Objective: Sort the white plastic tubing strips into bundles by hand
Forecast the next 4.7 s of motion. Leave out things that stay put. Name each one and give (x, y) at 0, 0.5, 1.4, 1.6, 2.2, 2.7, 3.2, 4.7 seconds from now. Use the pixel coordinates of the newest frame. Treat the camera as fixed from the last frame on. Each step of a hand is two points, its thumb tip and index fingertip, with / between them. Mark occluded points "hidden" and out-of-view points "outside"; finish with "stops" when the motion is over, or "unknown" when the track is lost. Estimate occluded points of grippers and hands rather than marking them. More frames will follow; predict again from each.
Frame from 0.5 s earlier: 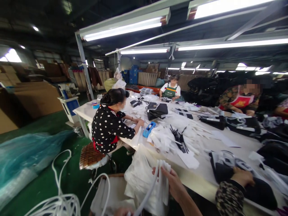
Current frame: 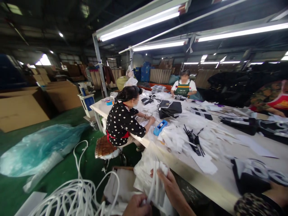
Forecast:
bundle of white tubing strips: (158, 182) (155, 191) (159, 186) (159, 188) (147, 188) (146, 190) (153, 187) (155, 189)
long white plastic tubing: (116, 177) (114, 180) (112, 212) outside (110, 207) (109, 206) (107, 204) hidden
left hand: (154, 206)/(152, 209) (150, 196)/(148, 202) (150, 201)/(150, 209) (146, 197)/(147, 204) (139, 186)/(141, 173) (142, 183)/(143, 173) (145, 177)/(148, 172) unknown
right hand: (158, 169)/(155, 168) (152, 176)/(148, 179) (157, 170)/(158, 171) (156, 172)/(157, 173) (141, 187)/(143, 191) (139, 187)/(139, 185) (151, 169)/(150, 171) (153, 170)/(155, 177)

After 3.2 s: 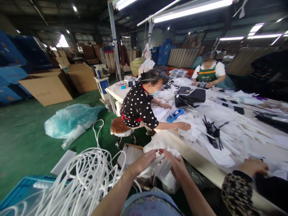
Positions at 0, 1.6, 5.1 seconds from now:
long white plastic tubing: (123, 168) hidden (134, 157)
right hand: (164, 149)/(162, 151) (166, 151)/(166, 156) (163, 149)/(158, 152)

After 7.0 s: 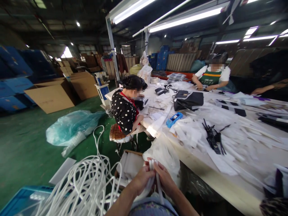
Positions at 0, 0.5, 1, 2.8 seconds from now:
bundle of white tubing strips: (154, 174) (160, 164) (161, 163) (149, 167)
left hand: (157, 174)/(159, 173) (155, 173)/(156, 178) (154, 175)/(154, 179) unknown
right hand: (153, 162)/(147, 162) (164, 148)/(162, 152) (166, 146)/(166, 151) (143, 164)/(144, 171)

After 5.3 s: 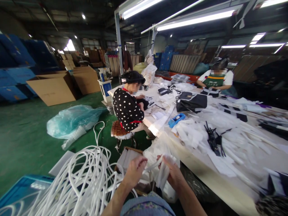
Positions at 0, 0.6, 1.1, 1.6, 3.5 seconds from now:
bundle of white tubing strips: hidden (167, 170) (153, 172) (159, 170) (154, 170)
long white plastic tubing: (121, 177) (120, 179) (119, 180) (115, 177) (118, 180)

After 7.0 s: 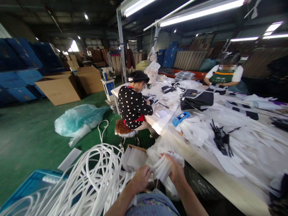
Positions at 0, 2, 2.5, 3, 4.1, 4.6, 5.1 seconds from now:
bundle of white tubing strips: hidden hidden (158, 160) (158, 163) (166, 157) (164, 158) (154, 163)
long white plastic tubing: (126, 179) hidden (135, 170) (126, 175) (123, 176) stops

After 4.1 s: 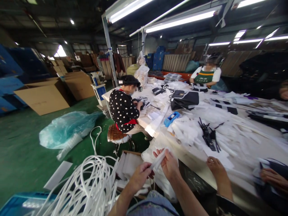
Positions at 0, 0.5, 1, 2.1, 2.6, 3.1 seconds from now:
bundle of white tubing strips: (158, 161) (156, 163) (147, 169) (157, 167) (148, 173) (148, 169)
long white plastic tubing: (115, 189) (115, 188) (113, 190) (120, 195) (118, 194) (117, 193)
left hand: (151, 169)/(155, 170) (146, 161)/(145, 167) (139, 155)/(144, 154) (149, 172)/(146, 176) unknown
right hand: (165, 148)/(164, 150) (165, 149)/(164, 152) (143, 163)/(144, 170) (161, 154)/(160, 157) (142, 167)/(143, 171) (145, 162)/(144, 165)

